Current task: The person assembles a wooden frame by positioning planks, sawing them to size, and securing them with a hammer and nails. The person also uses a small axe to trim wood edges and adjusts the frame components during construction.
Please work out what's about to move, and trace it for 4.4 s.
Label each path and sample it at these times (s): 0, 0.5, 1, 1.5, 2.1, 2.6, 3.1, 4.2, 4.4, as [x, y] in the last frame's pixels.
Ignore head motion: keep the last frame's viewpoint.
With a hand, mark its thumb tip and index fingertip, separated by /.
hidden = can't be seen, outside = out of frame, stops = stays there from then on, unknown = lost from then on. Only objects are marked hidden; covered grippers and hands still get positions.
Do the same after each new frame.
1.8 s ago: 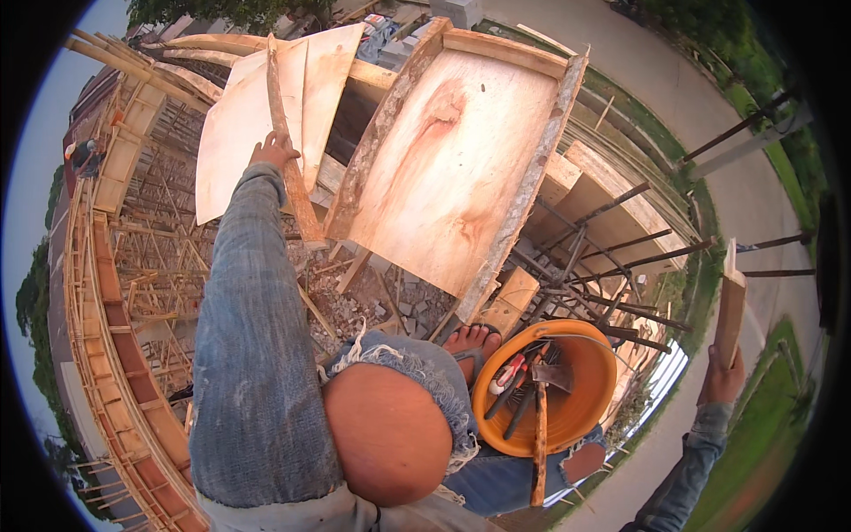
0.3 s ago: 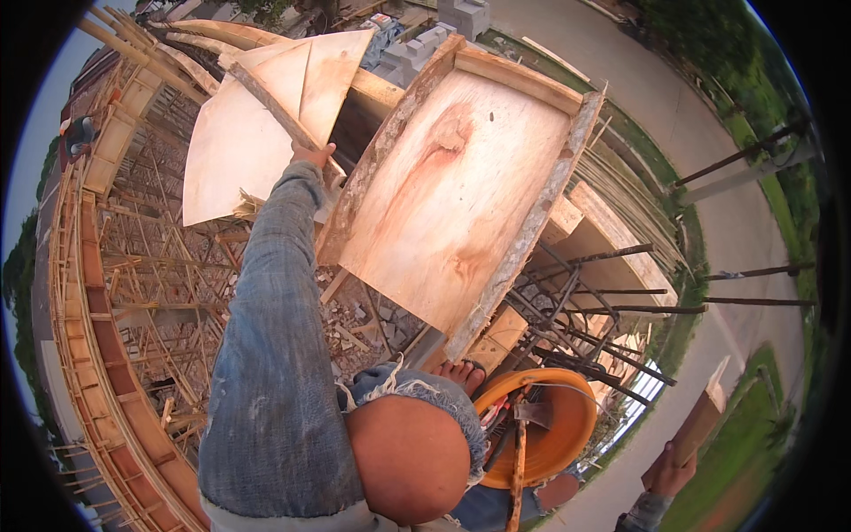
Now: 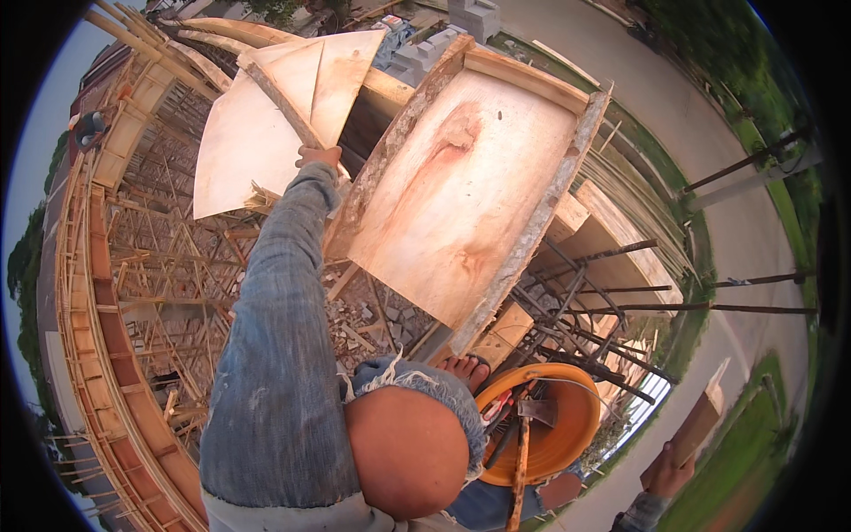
short bark-edged wooden plank: [689, 432] [682, 447] [687, 466] [724, 425] [560, 409] [571, 404] [558, 430] [684, 252] [696, 226]
long narrow wooden strip: [290, 114] [285, 123] [314, 155] stops
orange-handled hand saw: hidden hidden hidden hidden outside outside [384, 530] hidden hidden
left hand: [332, 154]/[300, 151] [342, 167]/[302, 163] [407, 113]/[383, 91] [655, 450]/[718, 399] [505, 416]/[534, 402] [507, 431]/[535, 396] [509, 454]/[530, 427] [668, 272]/[681, 231] [677, 243]/[692, 214]
right hand: [669, 444]/[677, 436] [661, 461]/[670, 454] [659, 480]/[670, 470] [693, 471]/[726, 423] [543, 503]/[559, 495] outside [336, 495]/[336, 500] outside outside/[604, 530]

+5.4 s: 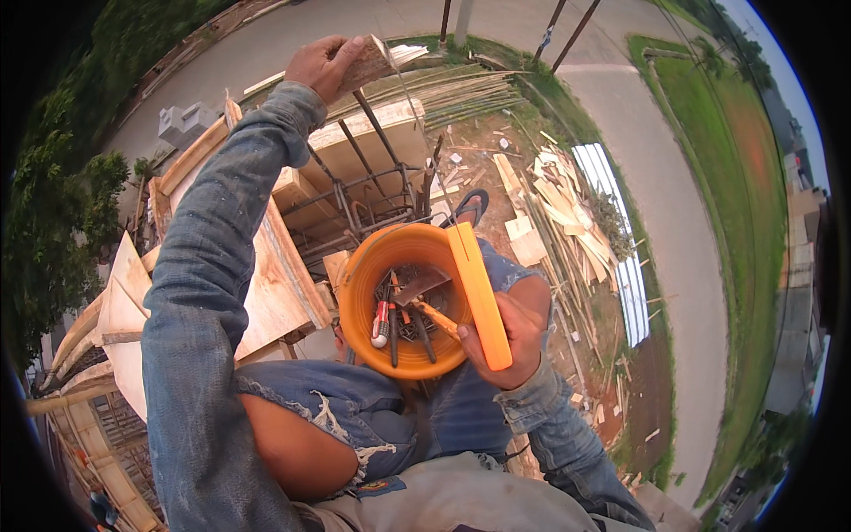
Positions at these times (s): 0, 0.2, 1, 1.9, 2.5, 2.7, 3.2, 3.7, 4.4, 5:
short bark-edged wooden plank: [348, 73] [343, 72] [274, 98] hidden hidden hidden [341, 73] [345, 76] [352, 80] [343, 86]
orange-handled hand saw: [460, 233] [453, 217] [434, 156] [429, 126] [424, 151] [436, 150] [418, 167] [384, 120] [366, 111] [218, 216]
left hand: [356, 46]/[345, 50] [364, 34]/[349, 55] [379, 40]/[362, 47] [360, 42]/[346, 41] [344, 28]/[335, 52] [336, 36]/[319, 50] [323, 39]/[322, 56] [343, 49]/[329, 51] [336, 45]/[341, 69] [336, 52]/[338, 72]
right hand: [462, 327]/[473, 297] [458, 330]/[480, 287] [439, 244]/[457, 190] [421, 201]/[435, 151] [423, 232]/[441, 172] [437, 240]/[450, 181] [425, 272]/[445, 207] [416, 199]/[425, 143] [403, 185]/[412, 123] [452, 296]/[470, 232]

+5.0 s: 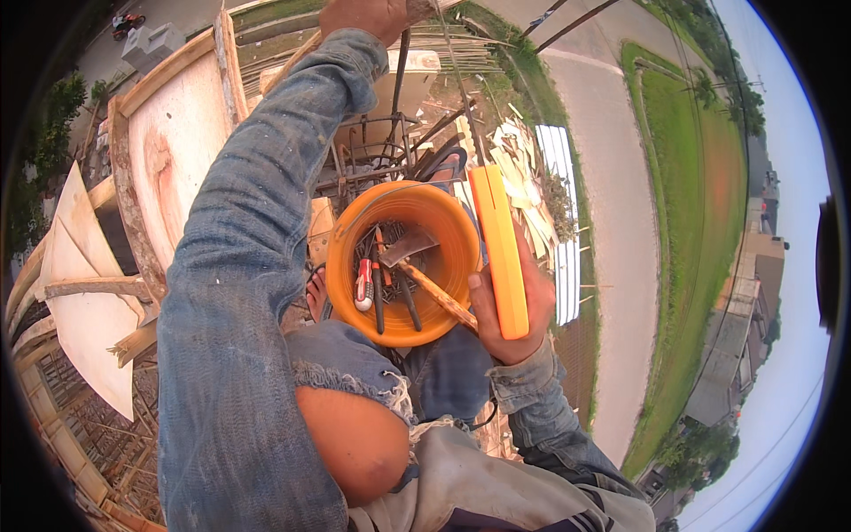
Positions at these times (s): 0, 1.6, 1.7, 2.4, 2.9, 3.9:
short bark-edged wooden plank: [379, 19] outside outside outside [423, 2] outside
orange-handled hand saw: [485, 180] [618, 184] [607, 216] [607, 144] [661, 191] [658, 166]
left hand: outside/[375, 3] outside outside outside outside outside
right hand: [477, 272]/[508, 211] [486, 247]/[526, 193] [482, 248]/[522, 192] [478, 187]/[522, 127] [528, 215]/[540, 173] [494, 186]/[554, 120]

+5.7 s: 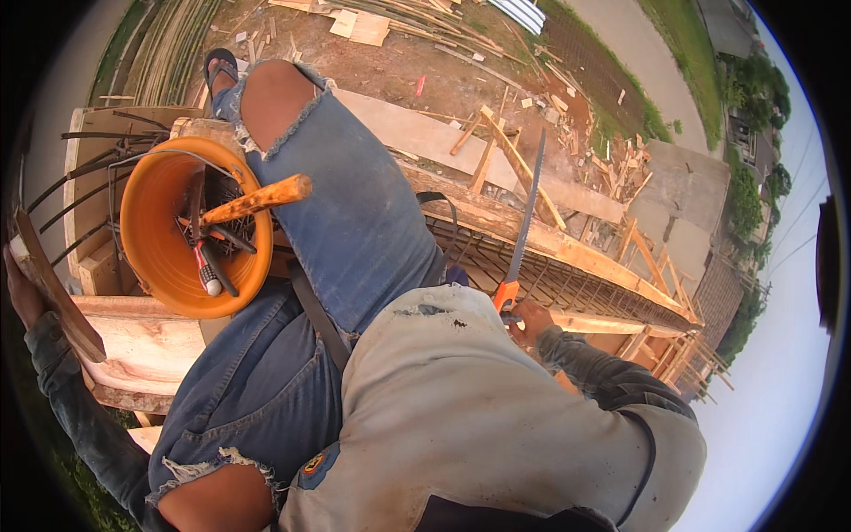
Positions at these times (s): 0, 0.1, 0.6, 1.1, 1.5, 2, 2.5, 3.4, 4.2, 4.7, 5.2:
short bark-edged wooden plank: [56, 286] [61, 271] [112, 241] [99, 235] [127, 232] [149, 238] [37, 225] [29, 198] hidden [69, 266] [114, 253]
orange-handled hand saw: [515, 266] [520, 260] [438, 313] [438, 313] hidden hidden hidden hidden hidden hidden hidden
small axe with wooden handle: [239, 207] [239, 207] [217, 197] [211, 203] [151, 150] [129, 64] [71, 71] hidden [222, 213] [243, 213] [243, 213]
right hand: [512, 320]/[514, 310] [511, 293]/[515, 288] [241, 213]/[223, 193] [236, 211]/[239, 195] [160, 258]/[162, 205] [85, 151]/[114, 96] unknown

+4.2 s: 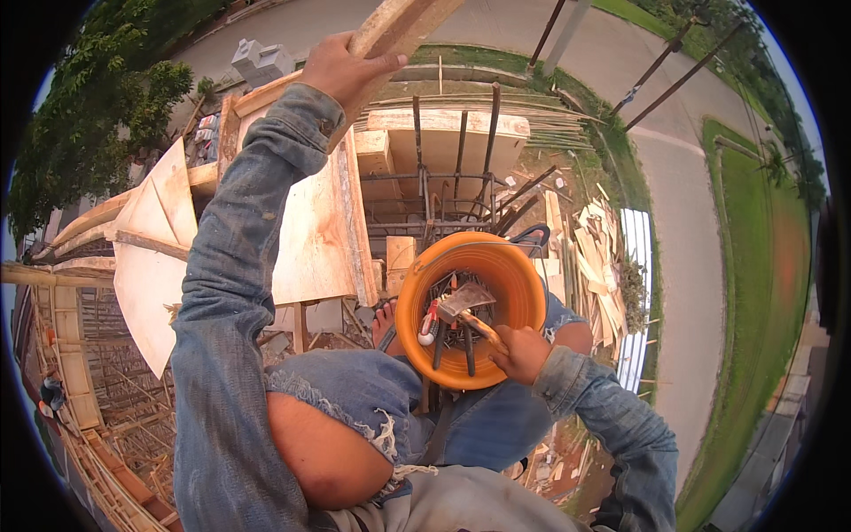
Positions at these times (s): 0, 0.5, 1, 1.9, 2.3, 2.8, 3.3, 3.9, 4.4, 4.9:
short bark-edged wooden plank: [388, 37] [415, 147] [471, 256] [502, 116] [474, 136] [463, 138] [612, 64] [441, 178] [441, 174] [436, 161]
small axe with wooden handle: [479, 326] [487, 346] stops
plywood panel with wooden frame: [303, 206] [303, 206] [303, 206] [304, 196] [298, 214] [290, 226] [294, 221] [288, 212] [296, 212] [308, 213]
left hand: [403, 63]/[374, 58] [401, 122]/[425, 140] [342, 85]/[328, 86] [264, 110]/[250, 115] [236, 150]/[201, 161] [214, 188]/[198, 204] [215, 188]/[200, 199] [217, 190]/[204, 203] [230, 194]/[214, 202] [236, 203]/[238, 209]
right hand: [494, 358]/[498, 338] [478, 299]/[486, 270] [477, 341]/[472, 311] [542, 131]/[528, 103] [512, 143]/[496, 118] [503, 151]/[493, 126] [578, 86]/[585, 80] [443, 212]/[463, 195] [437, 231]/[460, 211] [335, 171]/[362, 144]

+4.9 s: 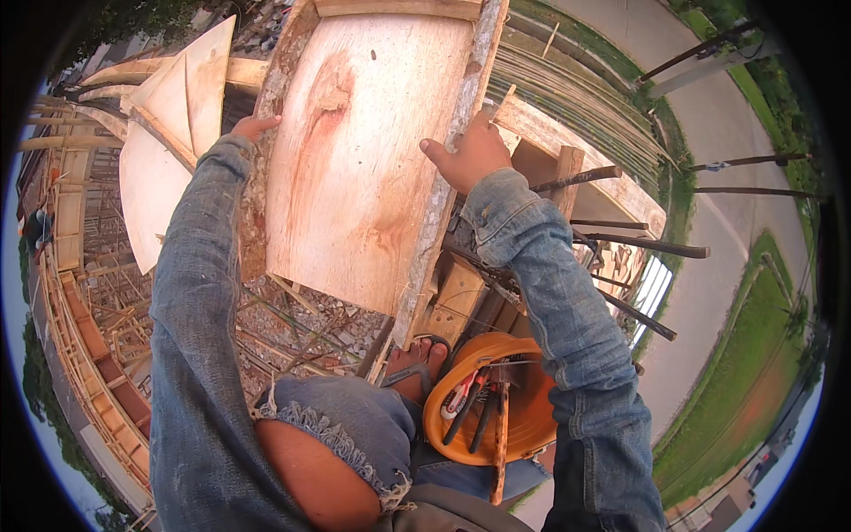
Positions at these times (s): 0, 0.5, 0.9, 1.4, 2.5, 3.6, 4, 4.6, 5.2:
plywood panel with wooden frame: [366, 160] [334, 137] [319, 77] [344, 97] [240, 65] [258, 72] [269, 80] [318, 98] [327, 121]
left hand: [279, 114]/[280, 119] [231, 84]/[221, 95] [165, 50]/outside [146, 121]/[142, 59] [112, 105]/[99, 73] [124, 107]/[105, 78] [119, 106]/[100, 72] [163, 119]/[130, 75] [155, 193]/[145, 115]
right hand: [429, 147]/[476, 123] [441, 157]/[463, 134] [351, 184]/[360, 173] [455, 157]/[507, 138] [602, 323]/[602, 322] [563, 321]/[565, 315] [569, 322]/[570, 316] [661, 394]/[656, 394] [528, 215]/[553, 210]

